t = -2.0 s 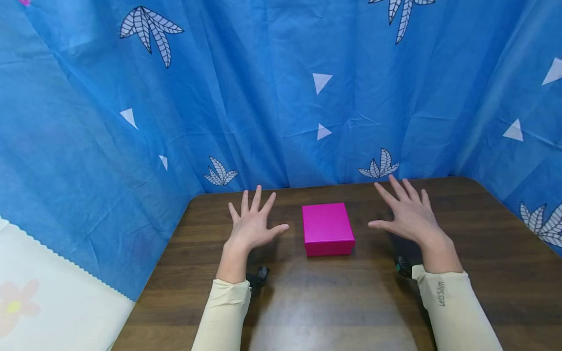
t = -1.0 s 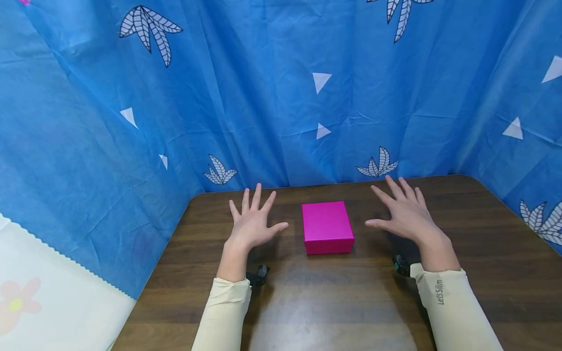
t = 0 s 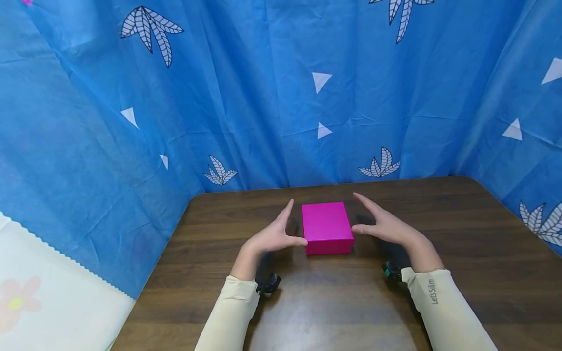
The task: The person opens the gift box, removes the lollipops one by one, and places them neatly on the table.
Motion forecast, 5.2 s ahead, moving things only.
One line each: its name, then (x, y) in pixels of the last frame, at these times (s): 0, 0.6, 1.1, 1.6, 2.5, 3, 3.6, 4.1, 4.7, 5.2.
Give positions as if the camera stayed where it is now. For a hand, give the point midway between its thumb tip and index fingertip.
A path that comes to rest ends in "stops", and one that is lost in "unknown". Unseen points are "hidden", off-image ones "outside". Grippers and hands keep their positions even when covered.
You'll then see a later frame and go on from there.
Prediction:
pink gift box lid: (328, 222) (328, 222) (328, 221) (329, 221) (329, 215) (329, 212) (329, 209) (331, 207) (334, 204) (334, 201)
left hand: (300, 219) (306, 226) (308, 224) (309, 224) (309, 220) (308, 216) (307, 212) (308, 211) (311, 209) (309, 205)
right hand: (355, 212) (348, 223) (349, 223) (349, 223) (350, 217) (350, 214) (349, 209) (350, 205) (354, 200) (356, 198)

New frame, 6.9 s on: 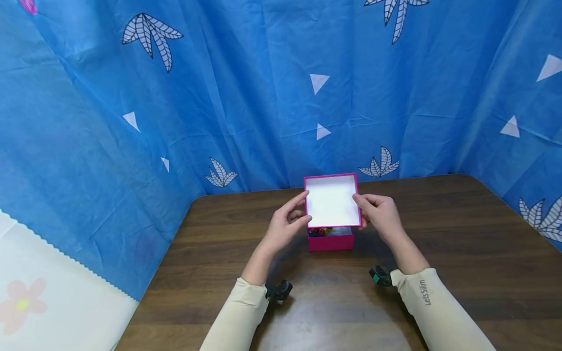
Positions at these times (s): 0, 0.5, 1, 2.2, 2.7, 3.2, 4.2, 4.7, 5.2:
pink gift box lid: (332, 201) (332, 201) (325, 197) (290, 197) (279, 198) (267, 202) (257, 214) (256, 220) (258, 225)
left hand: (310, 205) (309, 204) (301, 201) (268, 191) (255, 192) (244, 194) (235, 207) (236, 211) (237, 219)
right hand: (354, 199) (354, 199) (355, 189) (313, 204) (299, 208) (286, 211) (273, 224) (274, 229) (276, 233)

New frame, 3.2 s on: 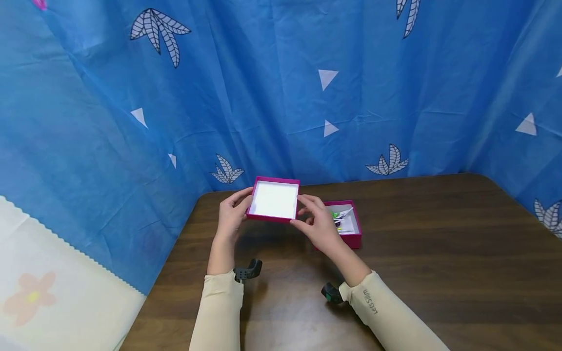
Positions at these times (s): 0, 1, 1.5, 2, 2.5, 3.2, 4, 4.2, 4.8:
pink gift box lid: (274, 200) (264, 212) (263, 218) (265, 223) (265, 226) stops
left hand: (250, 191) (242, 204) (242, 209) (244, 216) (244, 220) (243, 221) (239, 212) (240, 204) (249, 188)
right hand: (293, 209) (280, 221) (280, 226) (282, 231) (282, 235) (282, 236) (281, 235) (278, 234) (287, 211)

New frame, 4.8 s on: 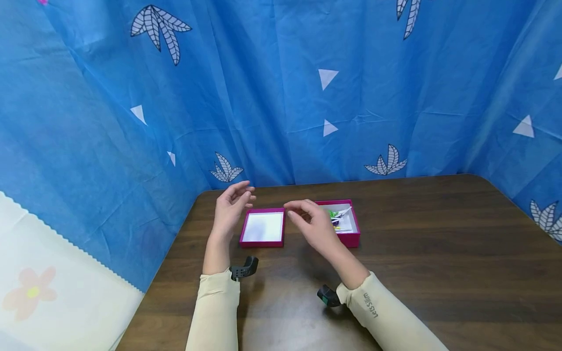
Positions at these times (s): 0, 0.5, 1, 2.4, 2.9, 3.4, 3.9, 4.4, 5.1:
yellow lollipop: (318, 217) (318, 217) (318, 217) (318, 217) (318, 217) (317, 215) (317, 216) (317, 215) (322, 200)
left hand: (249, 187) (279, 192) (306, 206) (320, 222) unknown
right hand: (286, 210) (326, 184) (343, 185) (321, 208) (315, 214) (315, 215) (315, 217) (314, 216) (320, 199)

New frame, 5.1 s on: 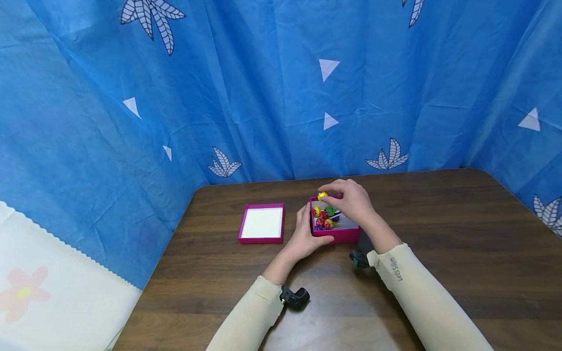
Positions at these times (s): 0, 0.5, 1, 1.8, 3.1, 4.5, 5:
yellow lollipop: (323, 196) (346, 189) (370, 188) (375, 201) (372, 206) stops
right hand: (321, 195) (346, 185) (371, 180) (379, 194) (376, 200) stops

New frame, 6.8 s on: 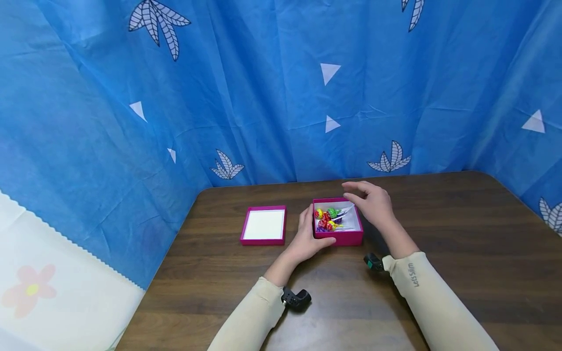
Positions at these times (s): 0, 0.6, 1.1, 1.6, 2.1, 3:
right hand: (346, 190) (333, 204) (331, 210) (331, 212) (332, 212) (333, 206)

